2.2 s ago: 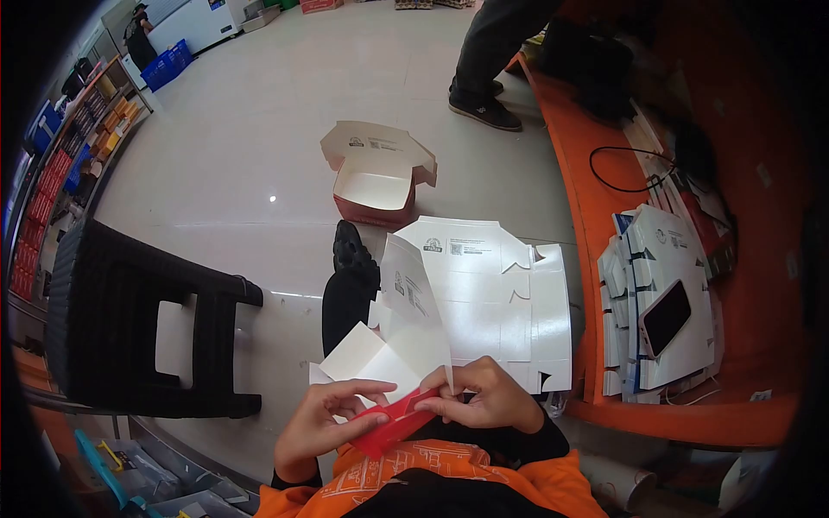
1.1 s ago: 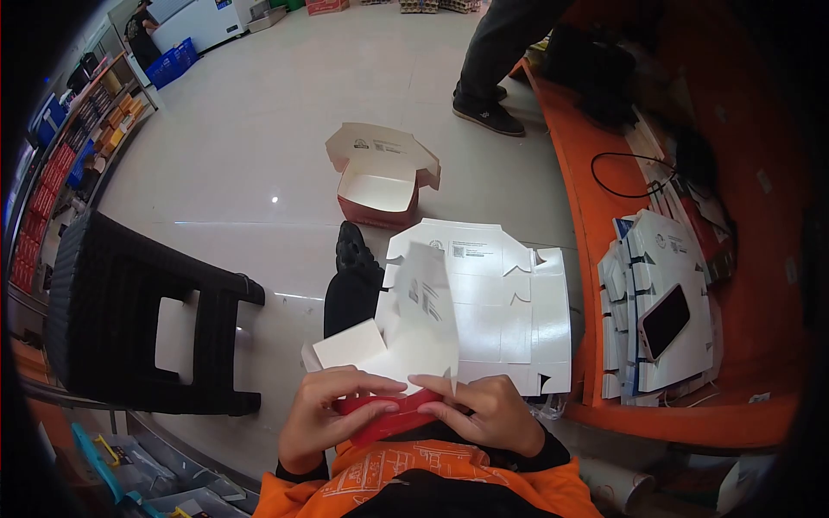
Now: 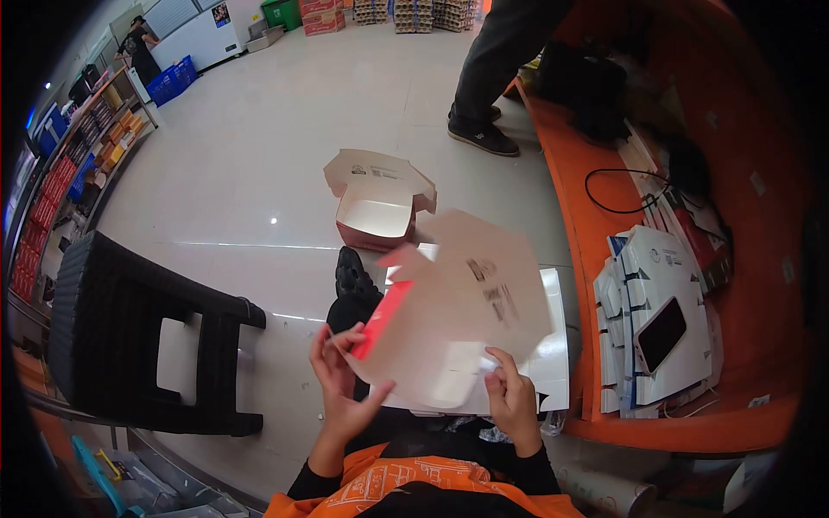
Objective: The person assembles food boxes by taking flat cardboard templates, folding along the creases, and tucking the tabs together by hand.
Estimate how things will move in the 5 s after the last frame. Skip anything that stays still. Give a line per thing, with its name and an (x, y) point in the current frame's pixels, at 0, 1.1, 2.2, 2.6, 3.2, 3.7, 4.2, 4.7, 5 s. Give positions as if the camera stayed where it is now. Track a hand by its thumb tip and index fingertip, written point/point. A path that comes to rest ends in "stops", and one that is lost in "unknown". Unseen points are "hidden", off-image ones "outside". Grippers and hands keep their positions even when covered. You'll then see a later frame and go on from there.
red and white folded cardboard food box: (440, 326) (467, 346) (447, 330) (442, 322) (412, 278) (377, 183) (372, 193) stops
left hand: (394, 381)/(327, 325) (414, 390)/(421, 354) (414, 387)/(397, 325) (408, 381)/(385, 322) (377, 324)/(338, 268) (339, 193)/(345, 195) (333, 201)/(335, 195) (331, 202)/(333, 195) (344, 196)/(336, 184)
right hand: (485, 373)/(489, 363) (436, 349)/(424, 345) (464, 365)/(472, 329) (434, 359)/(447, 337) (396, 329)/(400, 303) (400, 195)/(424, 188) (392, 228)/(411, 200) (397, 232)/(404, 221) (396, 238)/(401, 231)

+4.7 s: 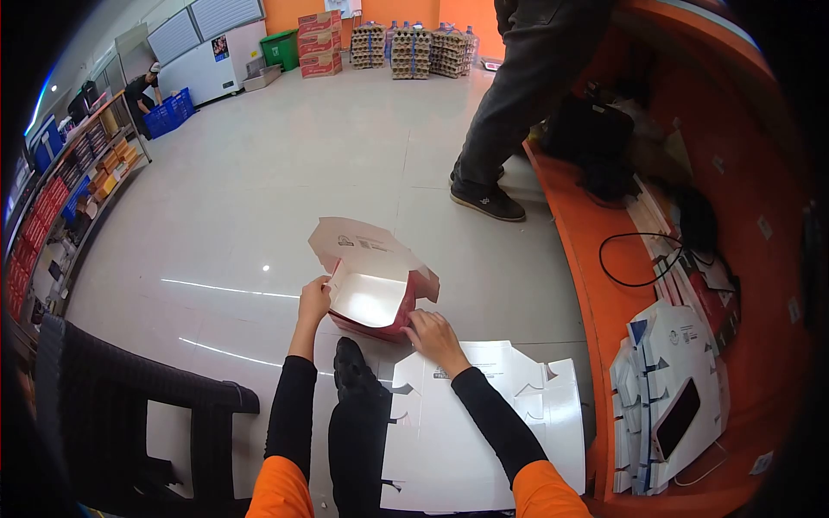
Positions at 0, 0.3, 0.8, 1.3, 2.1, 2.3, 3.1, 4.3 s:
red and white folded cardboard food box: (372, 285) (378, 283) (379, 274) (380, 277) (388, 283) (382, 288) (383, 294) (378, 308)
red and white cardboard box template: (447, 427) (447, 427) (447, 427) (447, 427) (447, 427) (447, 427) (447, 427) (466, 436)
left hand: (327, 287)/(329, 278) (342, 284)/(333, 269) (422, 293)/(412, 291) (424, 294)/(418, 294) (356, 261)/(349, 267) (341, 267)/(334, 284) (339, 275)/(338, 282) (414, 466)/(392, 452)
right hand: (404, 330)/(411, 318) (402, 335)/(408, 327) (419, 326)/(421, 307) (429, 322)/(428, 302) (419, 281)/(431, 289) (422, 277)/(426, 287) (420, 285)/(426, 292) (519, 468)/(553, 453)

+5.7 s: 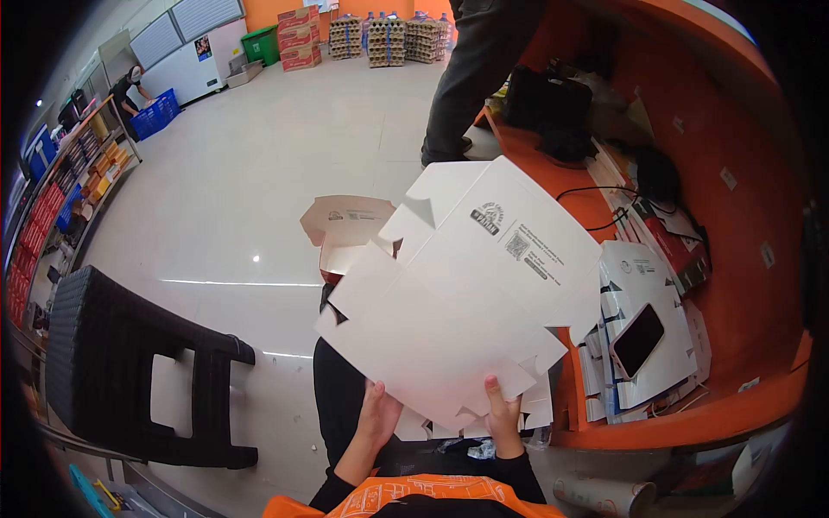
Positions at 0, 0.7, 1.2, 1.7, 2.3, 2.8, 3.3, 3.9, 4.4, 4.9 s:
red and white cardboard box template: (456, 298) (389, 358) (339, 365) (385, 364) (369, 338) (403, 332) (441, 332) (403, 321) (409, 322) (411, 305)
left hand: (379, 383)/(384, 359) (307, 386)/(307, 371) (264, 394)/(255, 374) (310, 383)/(300, 364) (294, 343)/(293, 332) (323, 355)/(330, 347) (422, 398)/(424, 397) (373, 361)/(382, 361) (408, 370)/(410, 370) (353, 356)/(350, 345)
right hand: (489, 378)/(488, 367) (495, 377)/(477, 375) (441, 403)/(435, 390) (464, 377)/(460, 348) (451, 391)/(449, 379) (494, 363)/(486, 356) (489, 340)/(494, 323) (468, 368)/(476, 338) (422, 385)/(424, 355) (549, 317)/(597, 297)

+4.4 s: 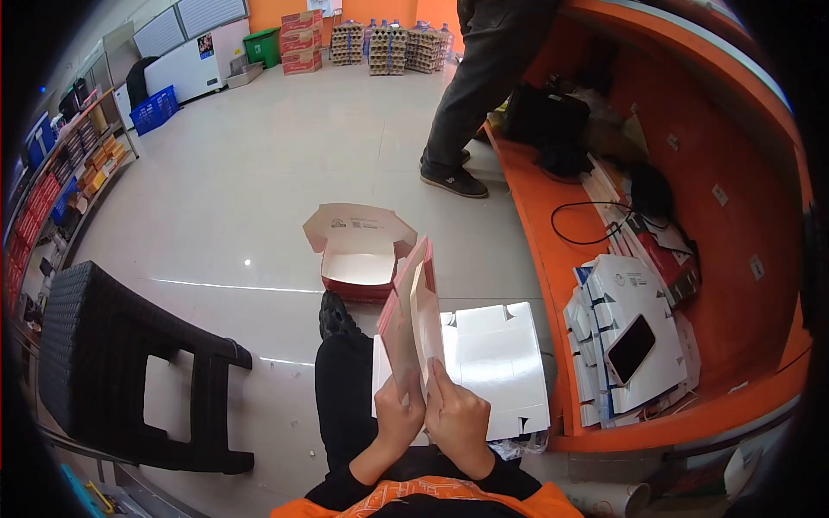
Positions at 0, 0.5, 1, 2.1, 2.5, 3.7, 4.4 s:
red and white cardboard box template: (412, 330) (413, 314) (431, 326) (428, 367) stops
left hand: (417, 376)/(419, 376) (362, 363)/(357, 352) (302, 411)/(341, 369) (385, 387)/(392, 391) (397, 381)/(396, 386) (375, 372)/(354, 370) (381, 350)/(359, 348)
right hand: (431, 390)/(435, 361) (551, 325)/(596, 307) (488, 381)/(483, 365) (465, 393)/(476, 400) (469, 394)/(481, 397) (468, 385)/(488, 379) (467, 343)/(493, 338)

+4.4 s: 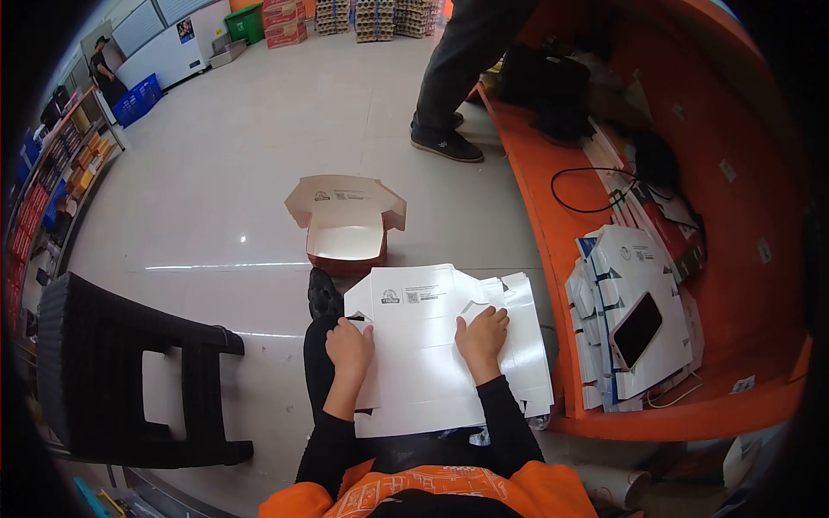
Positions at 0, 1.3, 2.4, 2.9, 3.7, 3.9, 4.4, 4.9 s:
red and white cardboard box template: (422, 350) (424, 330) (430, 351) (477, 329) (417, 338) (419, 337) (416, 335) (413, 333)
left hand: (370, 331)/(347, 329) (365, 329)/(352, 321) (375, 329)/(370, 321) (461, 381)/(451, 374) (354, 354)/(331, 334) (370, 417)/(344, 406) (381, 407)/(374, 411) (380, 415)/(379, 411)
right hand: (462, 320)/(490, 315) (495, 320)/(491, 314) (474, 365)/(471, 347) (494, 325)/(500, 320) (489, 352)/(506, 346) (472, 400)/(503, 384) (467, 400)/(485, 397) (454, 413)/(456, 402)

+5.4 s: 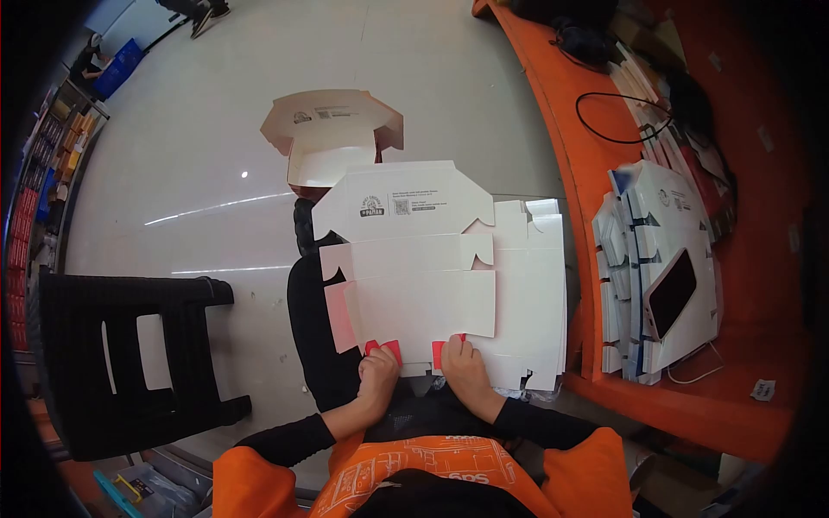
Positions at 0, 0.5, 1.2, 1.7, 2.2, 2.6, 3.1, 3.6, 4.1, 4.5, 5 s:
red and white cardboard box template: (409, 272) (416, 283) (412, 283) (411, 279) (410, 282) (411, 283) (406, 282) (391, 290) (404, 262) (460, 331) (450, 331)
left hand: (374, 359)/(376, 362) (361, 359)/(317, 323) (411, 344)/(388, 316) (438, 334)/(409, 297) (467, 312)/(434, 279) (459, 308)/(463, 299) (451, 353)/(468, 326) (460, 388)/(476, 360) (477, 413)/(492, 376) (422, 411)/(442, 382) (418, 406)/(436, 386)
right hand: (455, 358)/(456, 354) (480, 351)/(523, 323) (475, 347)/(502, 320) (433, 358)/(457, 324) (459, 361)/(465, 331) (480, 373)/(511, 338) (490, 393)/(496, 377) (476, 402)/(479, 393) (464, 439)/(474, 391) (514, 343)/(526, 295) (468, 382)/(477, 365)

